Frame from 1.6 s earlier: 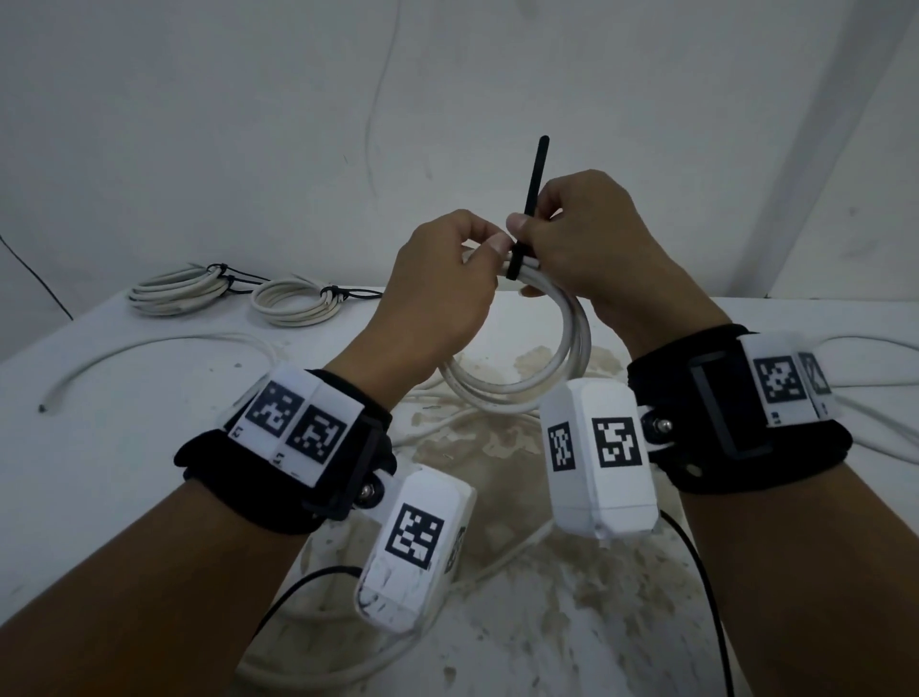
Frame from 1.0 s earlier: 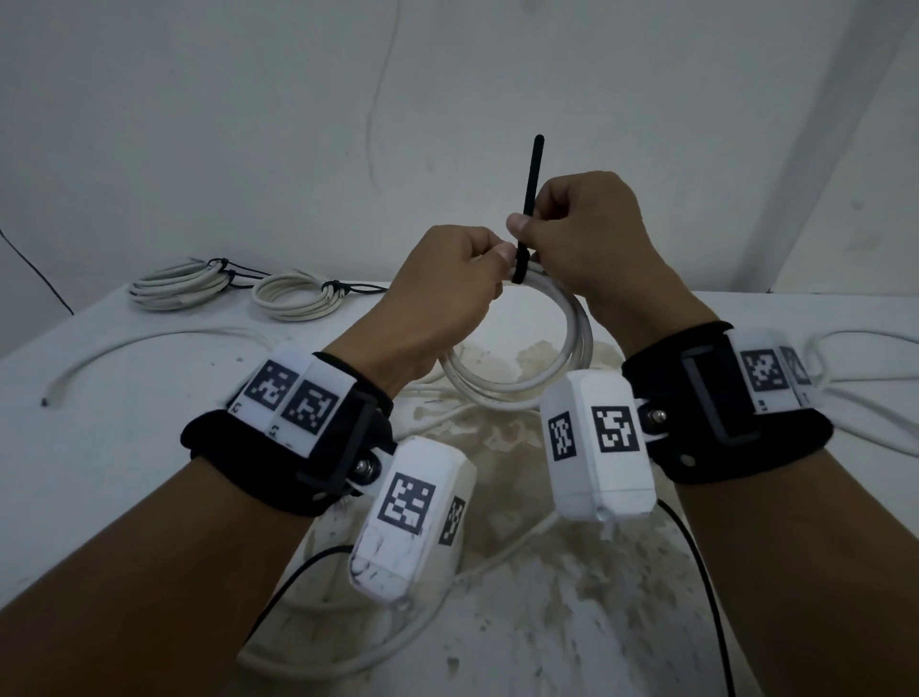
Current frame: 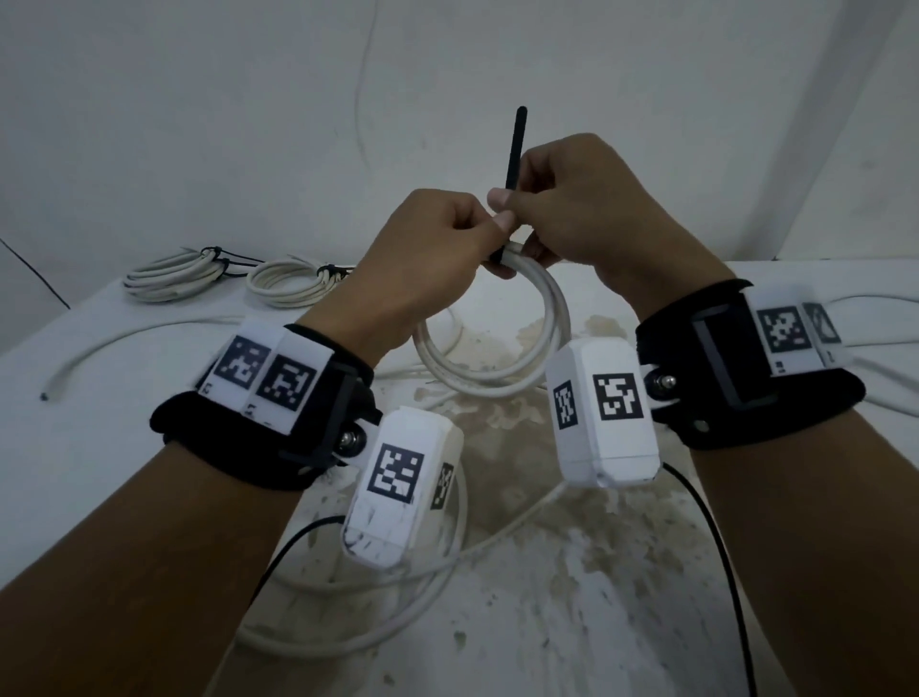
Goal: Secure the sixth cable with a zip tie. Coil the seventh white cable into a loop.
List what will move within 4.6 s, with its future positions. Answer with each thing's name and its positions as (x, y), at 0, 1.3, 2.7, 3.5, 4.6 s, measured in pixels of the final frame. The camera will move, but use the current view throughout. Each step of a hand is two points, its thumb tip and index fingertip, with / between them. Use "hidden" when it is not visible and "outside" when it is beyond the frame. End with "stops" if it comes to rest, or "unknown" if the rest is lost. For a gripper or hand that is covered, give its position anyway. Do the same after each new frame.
coiled white cable: (495, 325) (510, 340) (195, 192) (285, 270) (281, 264)
black zip tie: (511, 187) (510, 214) (286, 130) hidden (356, 258)
left hand: (507, 206)/(505, 253) (513, 257)/(521, 299) (108, 123)/(161, 148) (216, 275)/(217, 281) (227, 296)/(228, 310)
right hand: (494, 194)/(517, 216) (500, 222)/(515, 246) (238, 122)/(230, 149) (330, 287)/(340, 282) (388, 270)/(395, 274)

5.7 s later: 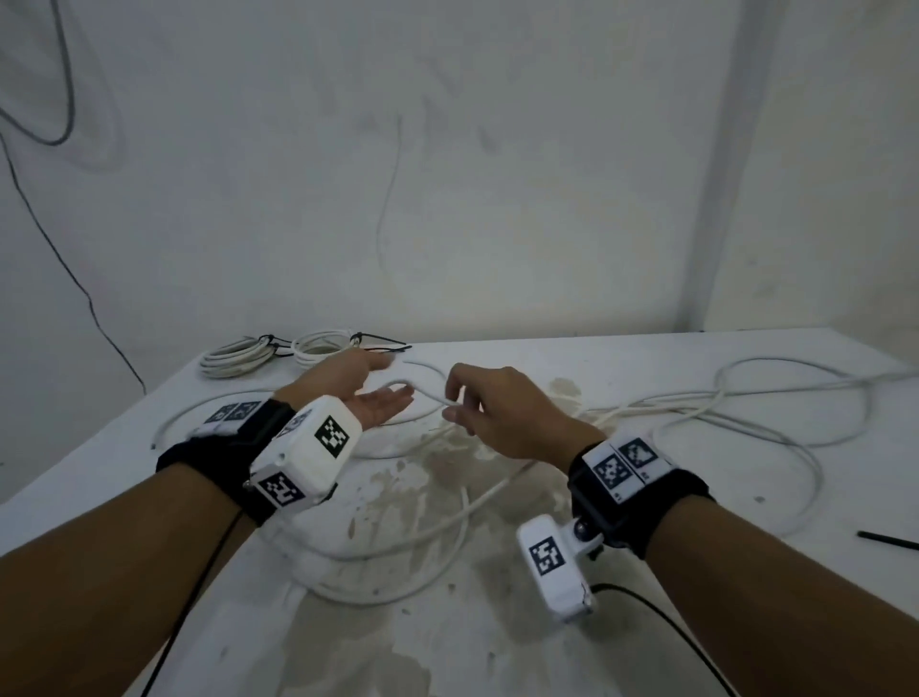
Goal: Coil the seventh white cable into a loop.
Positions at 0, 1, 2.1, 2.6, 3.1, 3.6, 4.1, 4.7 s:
long white cable: (438, 460) (441, 384) (439, 412) (394, 382) (434, 353) (422, 377) (401, 354) (432, 399)
left hand: (395, 364)/(387, 375) (315, 56)/(363, 74) (412, 292)/(422, 311) (273, 208)/(304, 215) (442, 260)/(431, 246) (368, 232)/(395, 259) (259, 153)/(294, 183) (377, 240)/(387, 267)
right hand: (444, 411)/(455, 405) (554, 270)/(574, 302) (481, 282)/(484, 280) (540, 339)/(552, 387) (409, 187)/(406, 222) (489, 387)/(520, 378) (573, 403)/(597, 427) (554, 291)/(540, 312)

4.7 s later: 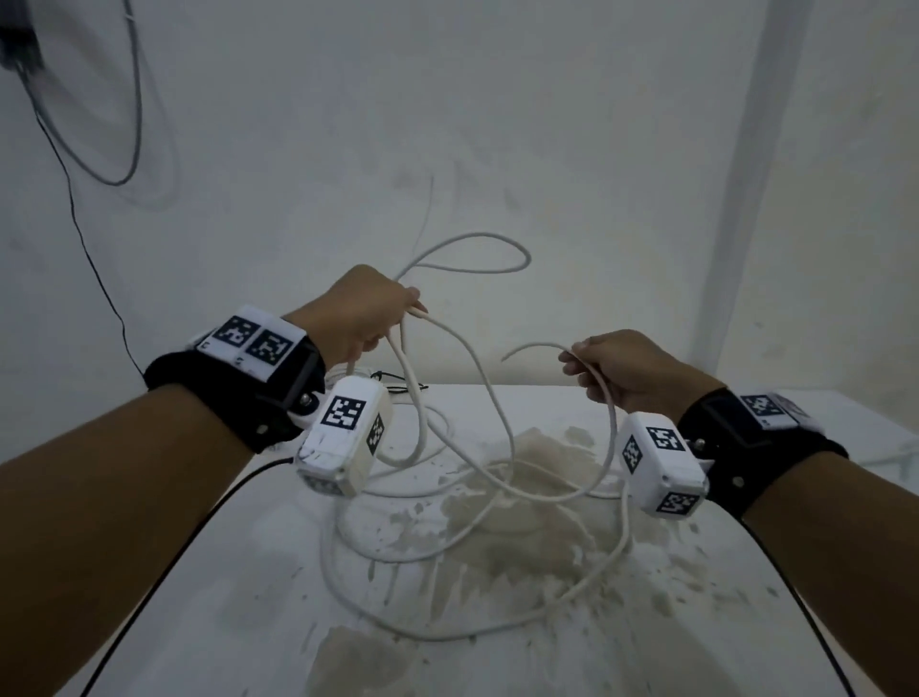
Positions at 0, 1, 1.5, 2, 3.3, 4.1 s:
long white cable: (459, 446) (561, 478) (495, 465) (494, 459) (468, 445) (459, 430)
left hand: (415, 293)/(423, 318) (555, 388)/(550, 463) (426, 324)/(439, 321) (433, 324)/(449, 347) (477, 273)/(489, 291) (476, 265)/(478, 287)
right hand: (575, 347)/(562, 366) (641, 251)/(624, 248) (670, 273)/(640, 258) (621, 312)/(618, 334) (515, 263)/(498, 289) (490, 270)/(477, 302)

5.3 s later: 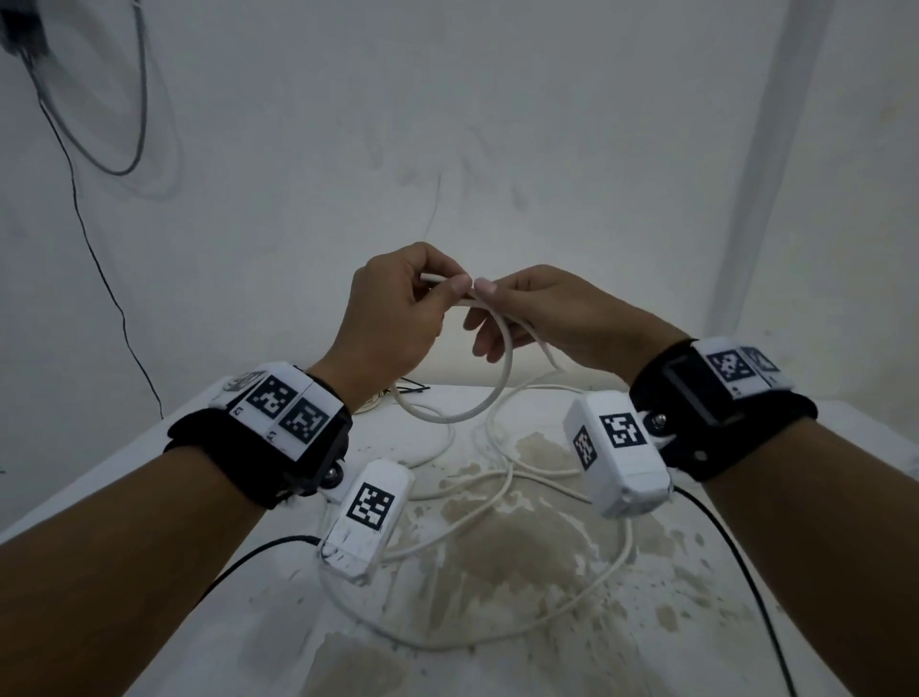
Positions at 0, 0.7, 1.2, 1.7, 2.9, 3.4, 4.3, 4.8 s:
long white cable: (467, 417) (470, 416) (470, 411) (464, 415) (535, 313) (636, 342) (468, 377) (444, 355)
left hand: (462, 275)/(461, 284) (462, 267)/(462, 274) (470, 260)/(468, 279) (469, 273)/(460, 290) (527, 347)/(587, 378) (581, 296)/(609, 308) (432, 257)/(447, 283) (428, 216)/(447, 254)
right hand: (478, 281)/(472, 329) (490, 281)/(477, 323) (498, 273)/(473, 319) (484, 296)/(472, 327) (602, 192)/(582, 225) (753, 247)/(726, 273) (522, 294)/(513, 326) (502, 270)/(493, 304)

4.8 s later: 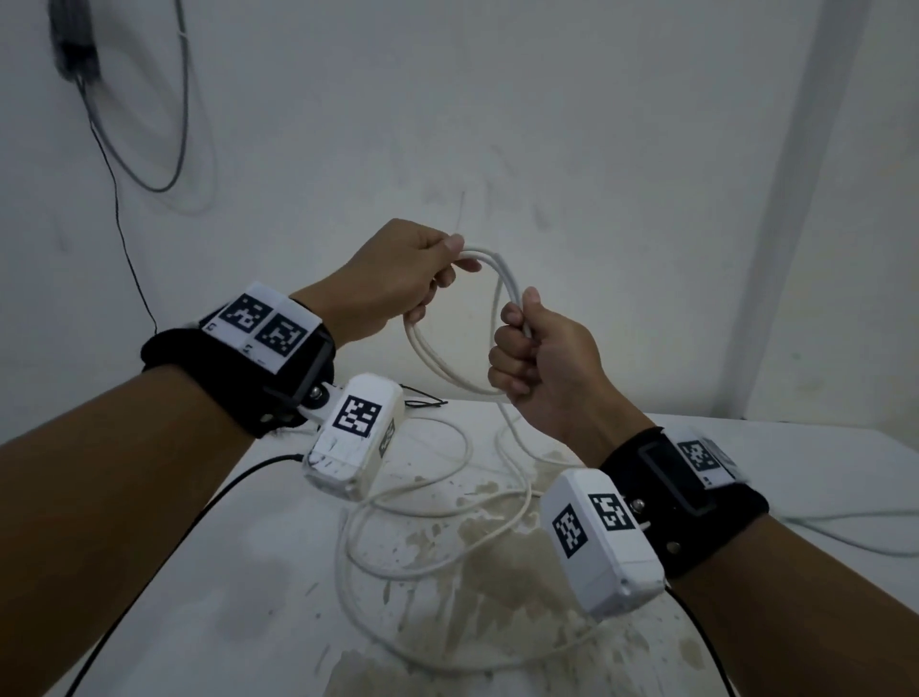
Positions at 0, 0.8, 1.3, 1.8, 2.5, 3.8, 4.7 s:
long white cable: (467, 374) (481, 383) (485, 375) (491, 371) (500, 372) (545, 356) (576, 351)
left hand: (455, 237)/(473, 274) (464, 278)/(490, 287) (495, 258)/(510, 276) (521, 246)/(516, 279) (515, 221)/(527, 252) (495, 355)/(499, 345) (504, 256)/(519, 276)
right hand: (527, 291)/(518, 324) (541, 286)/(539, 323) (543, 284)/(541, 317) (588, 261)/(579, 288) (555, 277)/(502, 298) (621, 280)/(596, 311) (663, 260)/(648, 298)

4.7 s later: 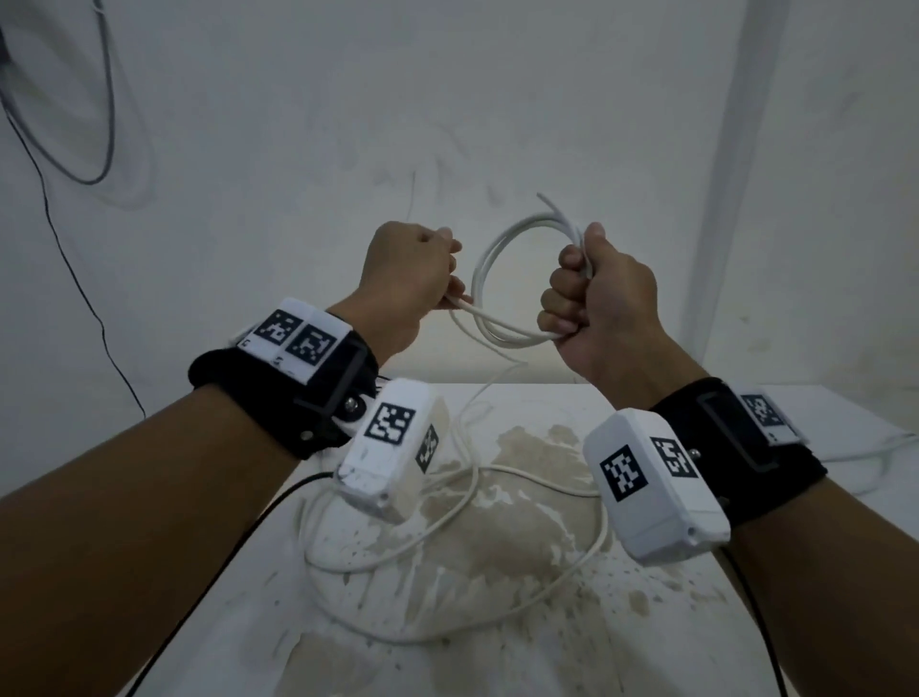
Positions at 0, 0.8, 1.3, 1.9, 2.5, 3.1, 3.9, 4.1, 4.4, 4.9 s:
long white cable: (517, 323) (472, 334) (432, 328) (394, 304) (422, 338) (423, 363) (489, 299) (501, 296) (499, 287) (468, 319)
left hand: (441, 232)/(458, 252) (437, 202)/(455, 237) (444, 192)/(441, 247) (397, 171)/(378, 215) (429, 191)/(445, 224) (443, 231)/(448, 272) (480, 318)/(505, 348) (462, 329)/(480, 319) (442, 322)/(468, 304) (419, 246)/(435, 269)
right hand: (594, 229)/(579, 266) (544, 253)/(529, 292) (499, 247)/(490, 290) (463, 268)/(454, 306) (470, 221)/(446, 263) (463, 253)/(448, 298) (568, 215)/(539, 255) (582, 216)/(552, 257) (586, 202)/(559, 247) (532, 269)/(509, 310)

